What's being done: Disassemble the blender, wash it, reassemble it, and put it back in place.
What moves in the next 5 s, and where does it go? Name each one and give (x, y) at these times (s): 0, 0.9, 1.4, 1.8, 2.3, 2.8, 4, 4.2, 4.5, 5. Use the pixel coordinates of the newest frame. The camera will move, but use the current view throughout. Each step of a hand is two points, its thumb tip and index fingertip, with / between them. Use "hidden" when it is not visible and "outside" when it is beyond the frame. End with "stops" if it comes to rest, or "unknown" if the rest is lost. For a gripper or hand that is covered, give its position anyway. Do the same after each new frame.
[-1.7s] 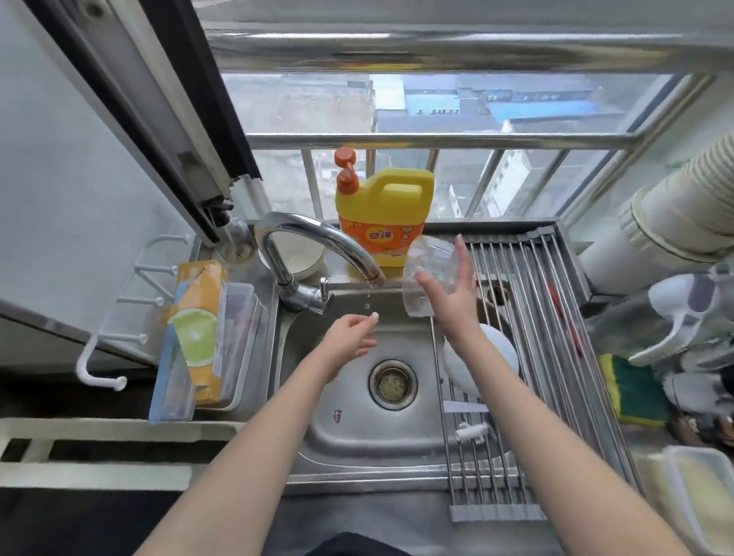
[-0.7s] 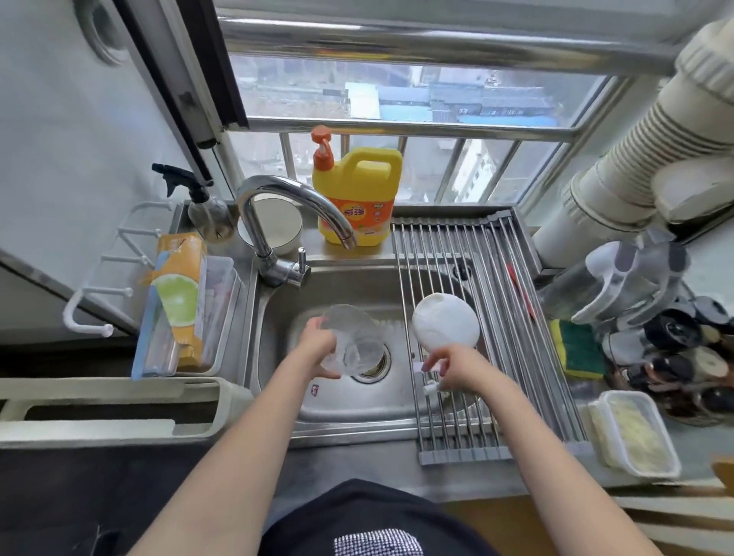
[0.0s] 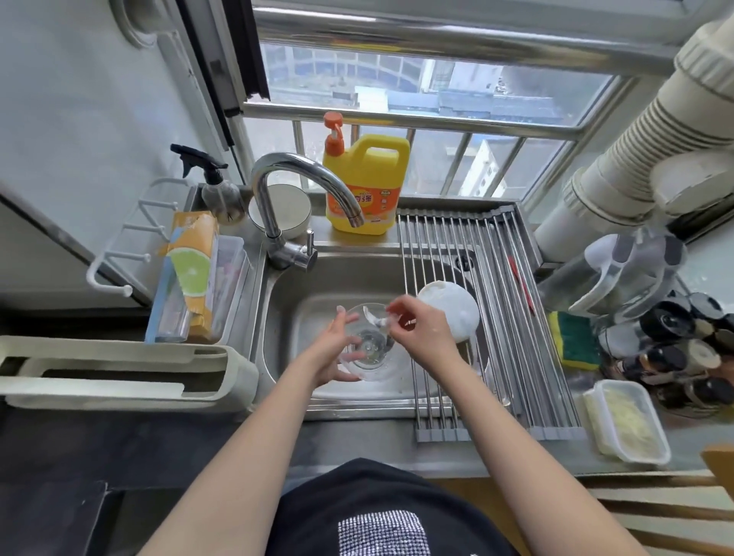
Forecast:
clear plastic blender bowl: (369, 336) (363, 341) (321, 332) (308, 329) (308, 321) (317, 324) (310, 320) (305, 320) (313, 318) (298, 318)
blender blade with white shaft: (380, 321) (358, 348) (314, 335) (304, 333) (304, 327) (309, 331) (305, 329) (302, 328) (308, 326) (295, 327)
small white plastic scraper: (436, 341) (436, 341) (436, 341) (436, 341) (372, 282) (295, 210) hidden hidden hidden (390, 331)
left hand: (342, 306)/(363, 319) (344, 307)/(361, 325) (313, 327)/(304, 314) (303, 324)/(296, 316) (304, 317)/(296, 309) (308, 318)/(299, 311) (302, 316)/(294, 311) (298, 316)/(291, 312) (303, 313)/(297, 310) (292, 314)/(283, 308)
right hand: (391, 323)/(388, 313) (368, 351)/(368, 346) (375, 368)/(384, 351) (406, 347)/(411, 339) (392, 344)/(392, 338) (310, 232)/(316, 248) (322, 250)/(317, 251) (322, 247)/(316, 254) (304, 233)/(309, 237) (349, 326)/(334, 321)

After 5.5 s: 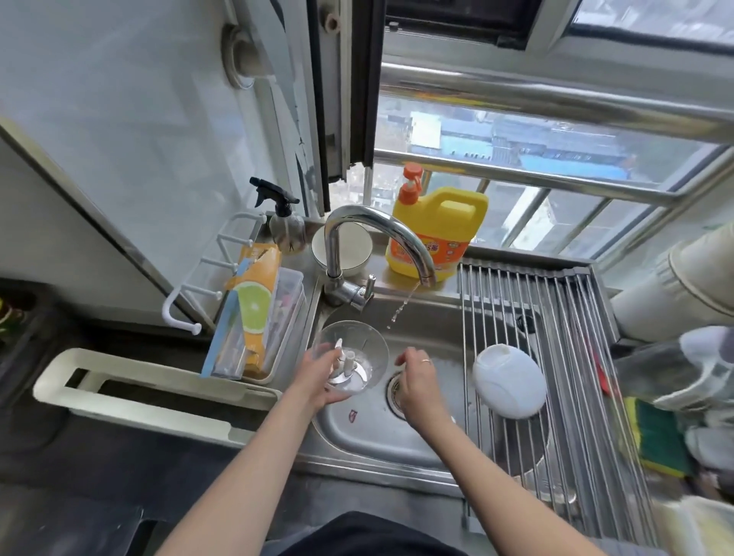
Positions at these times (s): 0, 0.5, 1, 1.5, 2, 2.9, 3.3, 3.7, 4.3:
clear plastic blender bowl: (350, 357) (368, 365) (384, 375) (390, 384) (376, 380) (373, 410) (373, 398) (372, 391) (373, 366)
blender blade with white shaft: (346, 366) (363, 373) (376, 383) (382, 392) hidden hidden hidden hidden hidden
round white blender lid: (509, 381) (509, 381) (508, 384) (501, 377) (396, 374) (389, 394) (392, 382) (392, 376) (391, 350)
small white plastic scraper: (491, 413) (533, 413) (569, 428) (536, 405) (495, 376) (480, 352) (484, 336) (486, 337) hidden
left hand: (345, 354)/(337, 346) (361, 354)/(357, 350) (377, 352)/(374, 359) (367, 350)/(384, 363) (375, 338)/(410, 353) (393, 356)/(413, 387) (388, 332)/(415, 370) (395, 341)/(418, 370) (370, 314)/(409, 332)
right hand: (407, 373)/(396, 368) (454, 345)/(477, 327) (464, 387)/(518, 347) (464, 380)/(503, 339) (381, 417)/(387, 324) (413, 443)/(355, 353) (416, 432)/(362, 341) (403, 429)/(359, 334) (370, 354)/(397, 298)

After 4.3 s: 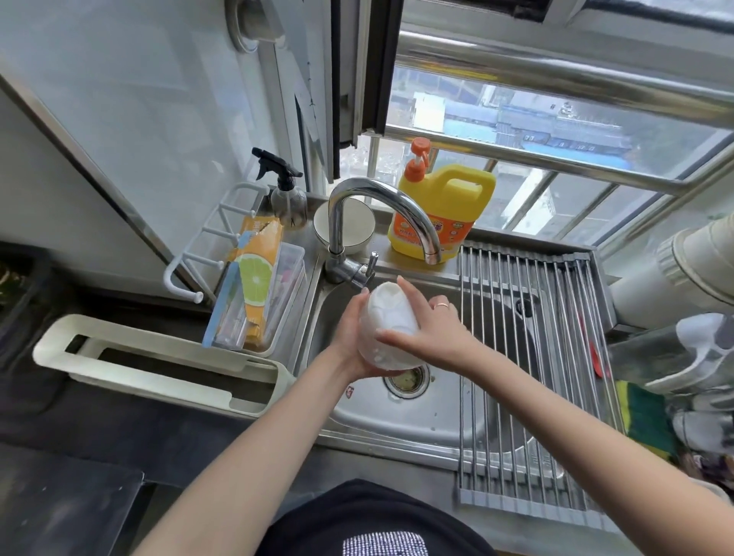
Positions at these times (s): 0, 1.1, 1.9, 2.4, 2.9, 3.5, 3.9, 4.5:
clear plastic blender bowl: (374, 342) (371, 362) (373, 350) (383, 353) (407, 313) (374, 360) (187, 464) outside
round white blender lid: (392, 326) (392, 355) (391, 334) (400, 330) (407, 340) (377, 331) (165, 424) outside
small white plastic scraper: hidden (492, 384) (473, 396) (462, 403) (464, 404) (465, 405) (290, 522) outside
left hand: (372, 291)/(410, 310) (378, 307)/(404, 335) (373, 297)/(401, 314) (365, 281)/(396, 307) (390, 339)/(397, 291) (374, 312)/(361, 338) (133, 401)/(173, 395) outside
right hand: (372, 329)/(400, 276) (381, 394)/(403, 305) (369, 348)/(396, 290) (414, 318)/(407, 345) (405, 356)/(432, 296) (410, 303)/(395, 341) (190, 368)/(239, 435) outside

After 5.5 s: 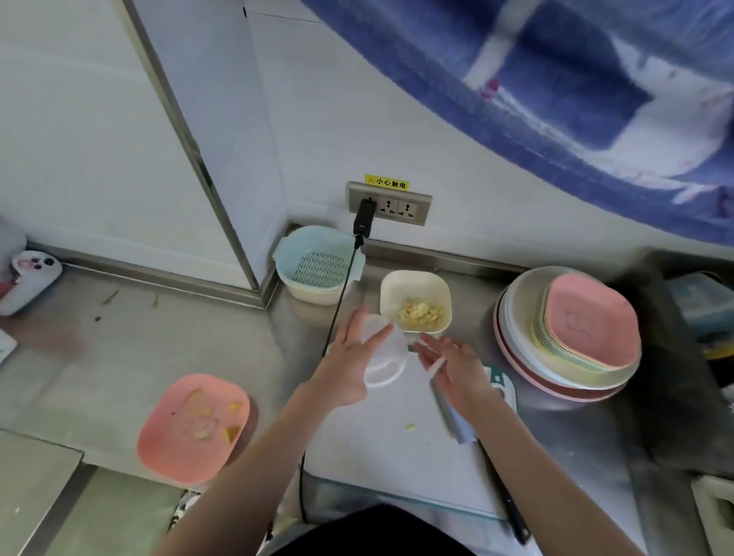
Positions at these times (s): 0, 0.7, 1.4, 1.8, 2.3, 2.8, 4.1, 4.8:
clear plastic blender bowl: (372, 362) (360, 356) (354, 348) (356, 324) (326, 261) (296, 256) hidden hidden
round white blender lid: (376, 351) (366, 345) (361, 341) (367, 315) (347, 250) (307, 247) (319, 261) (318, 263)
small white plastic scraper: (435, 368) (289, 251) (315, 262) (315, 262) (308, 257) hidden hidden hidden
cream bowl of chopped garlic: (415, 303) (415, 303) (415, 303) (415, 303) (415, 303) (415, 303) (411, 297) (387, 289)
left hand: (359, 376)/(387, 321) (283, 279)/(290, 262) (299, 276)/(304, 267) (328, 275)/(320, 282) (315, 279)/(308, 271) (280, 276)/(282, 259) (312, 281)/(318, 267) (316, 342)/(323, 327)
right hand: (436, 340)/(432, 337) (370, 311)/(382, 290) (341, 387)/(358, 304) (350, 344)/(381, 275) (321, 269)/(360, 209) (285, 276)/(307, 210) (400, 297)/(397, 290) (440, 311)/(436, 298)

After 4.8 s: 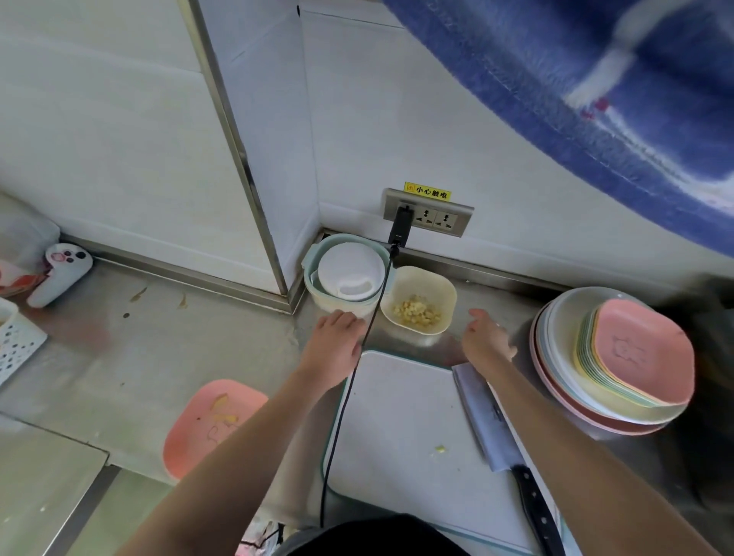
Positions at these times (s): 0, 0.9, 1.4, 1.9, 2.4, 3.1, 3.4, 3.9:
pink square plate with food scraps: (214, 428) (191, 457) (367, 382) (669, 359) (657, 350) (645, 350) stops
left hand: (345, 354)/(354, 339) (166, 451)/(178, 431) (330, 382)/(325, 378) (594, 330)/(571, 346) (586, 332)/(580, 335) (585, 373)/(591, 378) (584, 392)/(577, 389) (456, 399)/(470, 404)
right hand: (475, 328)/(470, 314) (258, 424)/(273, 398) (425, 354)/(422, 335) (693, 371)/(720, 360) (669, 395)/(701, 357) (628, 427)/(621, 412) (629, 448)/(622, 457) (528, 481)/(536, 483)

